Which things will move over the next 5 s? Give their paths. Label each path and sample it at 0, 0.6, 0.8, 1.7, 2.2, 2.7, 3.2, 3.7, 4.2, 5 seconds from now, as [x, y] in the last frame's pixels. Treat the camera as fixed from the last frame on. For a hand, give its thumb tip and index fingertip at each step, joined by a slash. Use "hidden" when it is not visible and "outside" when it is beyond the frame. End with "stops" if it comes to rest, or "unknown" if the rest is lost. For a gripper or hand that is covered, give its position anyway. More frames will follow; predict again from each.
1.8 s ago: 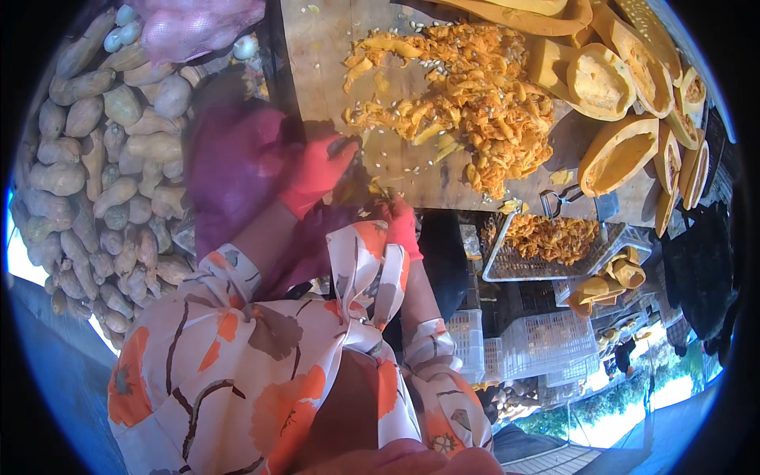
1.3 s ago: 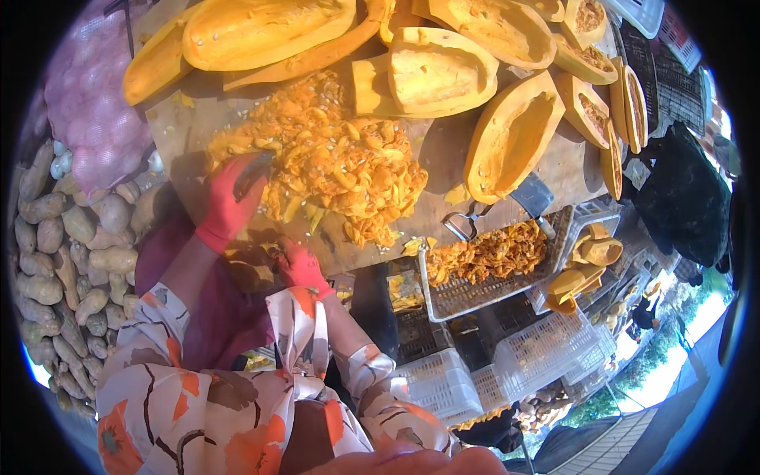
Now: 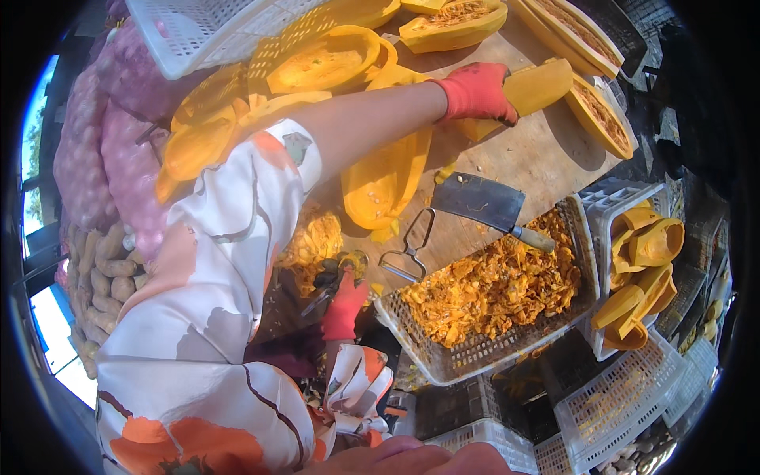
metal spoon: [318, 297] [390, 275] [524, 134] [494, 120] [485, 122] [475, 124] [479, 128] [482, 123] stops
short squash half with a flat-cut end: [522, 95] [259, 242] [246, 252] [256, 254] stops
oval seeded squash half: [454, 24] [454, 24] [454, 24] [327, 126] [262, 200] [269, 197] stops
long seeded squash half: outside outside outside outside outside [442, 16] [482, 18] [475, 54] [496, 42] [327, 68]
left hand: [509, 122]/[502, 93] [241, 287]/[246, 255] [260, 250]/[268, 217] unknown
right hand: [349, 264]/[353, 267] [401, 274]/[414, 267] [514, 148]/[523, 135] [490, 127]/[508, 118] [489, 139]/[507, 126] [476, 138]/[498, 122] [479, 139]/[499, 122] [483, 132]/[504, 118] [486, 138]/[507, 123] [481, 135]/[500, 121]

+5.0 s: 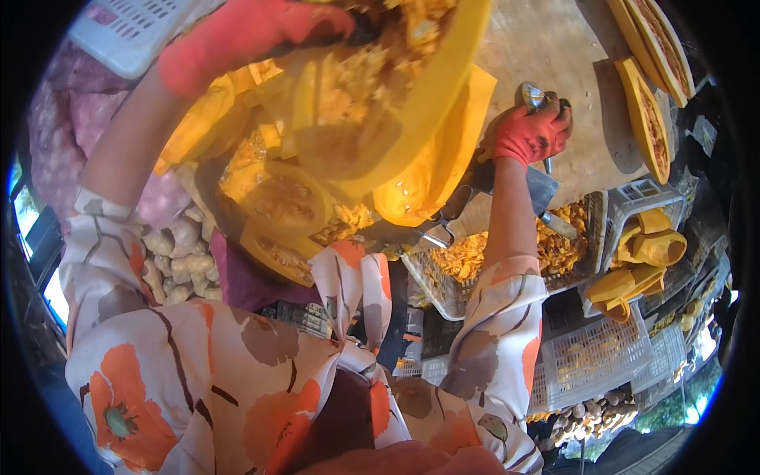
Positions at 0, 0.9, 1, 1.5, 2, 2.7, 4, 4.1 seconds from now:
metal spoon: [533, 95] [545, 166] [547, 169] [547, 172] [530, 102] [518, 98] hidden hidden
long seeded squash half: [392, 83] [252, 159] stops
narrow seeded squash half: [645, 120] [642, 131] [634, 127] [546, 105] [364, 180] [372, 199] stops
large long squash half: [663, 43] [663, 43] [663, 43] [663, 43] [663, 43] [663, 43] [151, 193] [152, 192]
long seeded squash half: [638, 47] [638, 47] [638, 47] [638, 47] [638, 47] [638, 47] [183, 197] [189, 188]
left hand: [363, 20]/outside [630, 135]/[635, 134] [621, 142]/[626, 139] [481, 152]/[520, 104] [335, 225]/[353, 192] unknown
right hand: [528, 106]/[552, 98] [522, 103]/[559, 108] [522, 103]/[561, 112] [522, 110]/[550, 112] [523, 109]/[550, 99] [507, 109]/[541, 97] [515, 247]/[524, 215] [474, 260]/[483, 229]

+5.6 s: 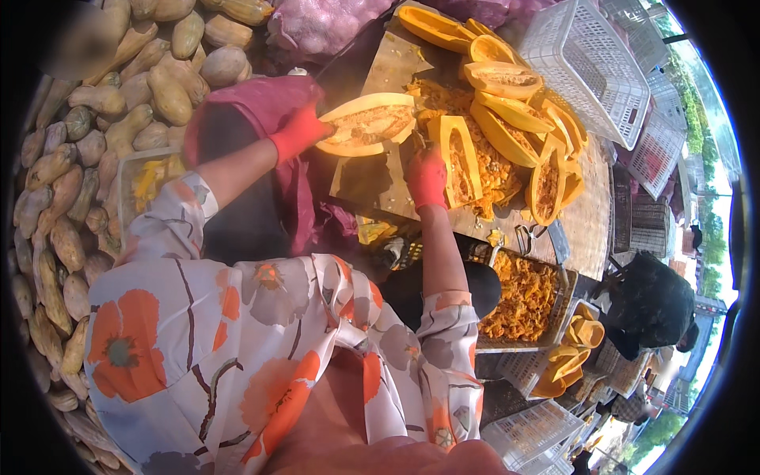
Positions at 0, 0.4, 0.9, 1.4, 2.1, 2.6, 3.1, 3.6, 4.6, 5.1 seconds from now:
large long squash half: [366, 123] [371, 125] [375, 119] [388, 118] [385, 114] [385, 109] [385, 110] [389, 108] [386, 113] [385, 120]
left hand: [324, 133]/[322, 119] [349, 155]/[353, 145] [341, 154]/[344, 138] [345, 147]/[347, 128] [345, 149]/[348, 131] [354, 144]/[349, 124] [359, 145]/[364, 114] [361, 144]/[367, 112] [368, 151]/[359, 129] [373, 158]/[370, 139]
right hand: [416, 153]/[421, 155] [416, 143]/[420, 141] [412, 115]/[416, 118] [380, 142]/[388, 134] [391, 129]/[396, 122] [394, 120]/[395, 124] [430, 108]/[435, 111] [386, 152]/[393, 155] [420, 101]/[424, 109] [416, 105]/[429, 108]

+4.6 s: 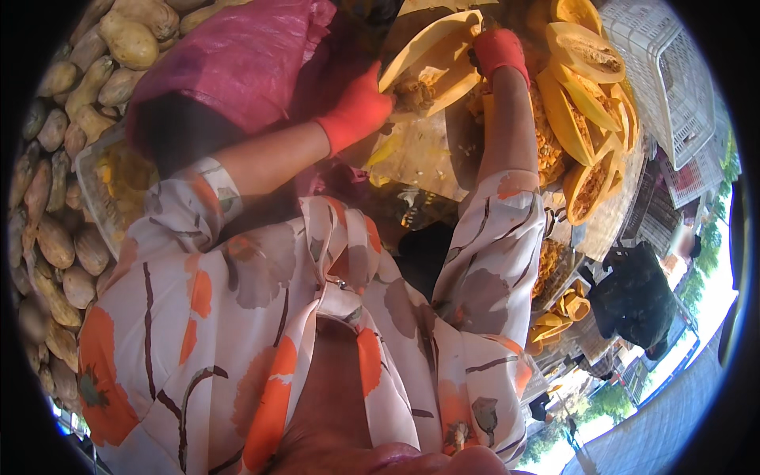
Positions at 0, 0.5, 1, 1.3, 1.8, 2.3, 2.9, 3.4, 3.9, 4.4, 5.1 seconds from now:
large long squash half: [432, 64] [429, 73] [434, 74] [427, 41] [432, 54] [414, 49] [412, 51] [413, 65] [394, 80] [422, 46] [431, 48]
left hand: [395, 99]/[383, 63] [401, 111]/[398, 79] [402, 104]/[404, 78] [394, 82]/[396, 66] [392, 90]/[397, 67] [375, 83]/[374, 68] [386, 92]/[386, 72] [378, 27]/[377, 26] [343, 16]/[347, 10] [372, 41]/[375, 39] [394, 53]/[388, 39]
right hand: [473, 39]/[474, 49] [466, 43]/[481, 48] [469, 51]/[479, 53] [424, 56]/[431, 58] [464, 47]/[468, 49] [444, 44]/[465, 39] [434, 91]/[449, 97] [429, 107]/[440, 94] [427, 116]/[442, 87] [472, 40]/[470, 24] [498, 62]/[497, 65]

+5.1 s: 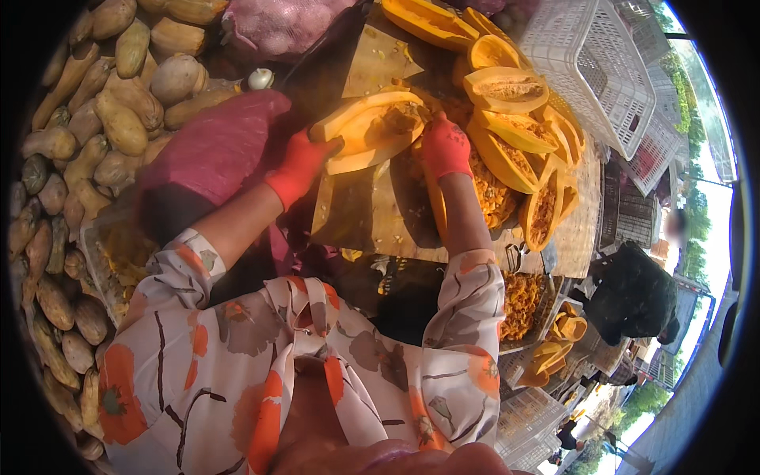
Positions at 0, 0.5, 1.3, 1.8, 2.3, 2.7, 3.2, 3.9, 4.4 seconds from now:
large long squash half: [372, 128] [372, 133] [379, 121] [378, 117] [383, 120] [383, 132] [383, 126] [389, 131] [382, 133]
left hand: [342, 140]/[336, 128] [343, 146]/[340, 132] [348, 133]/[345, 120] [347, 130]/[343, 116] [346, 139]/[355, 105] [351, 148]/[360, 111] [352, 138]/[354, 107] [347, 144]/[357, 112] [347, 142]/[345, 112]
right hand: [432, 126]/[433, 128] [414, 124]/[418, 126] [408, 125]/[410, 124] [383, 123]/[386, 117] [425, 113]/[429, 114] [417, 136]/[420, 137] [406, 142]/[410, 144] [441, 121]/[443, 125] [417, 147]/[418, 149]

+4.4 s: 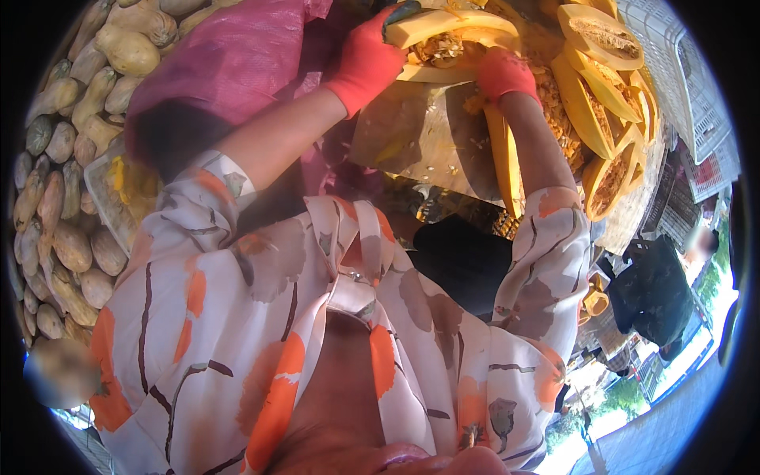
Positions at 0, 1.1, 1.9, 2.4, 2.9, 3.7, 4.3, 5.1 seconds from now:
metal spoon: hidden hidden hidden hidden [508, 8] hidden hidden [481, 132]
large long squash half: [451, 44] [462, 23] [461, 21] [469, 15] [453, 10] [468, 13] [455, 14] [527, 56]
left hand: [405, 47]/[406, 13] [427, 5]/outside [441, 11]/outside outside [432, 4]/outside outside [405, 6]/outside [452, 57]/[463, 47]
right hand: [489, 68]/[488, 70] [482, 31]/[481, 26] [491, 25]/[492, 28] [494, 55]/[497, 53] [497, 8]/[488, 5] [456, 46]/[461, 44] [499, 38]/[500, 40] [462, 136]/[460, 131]

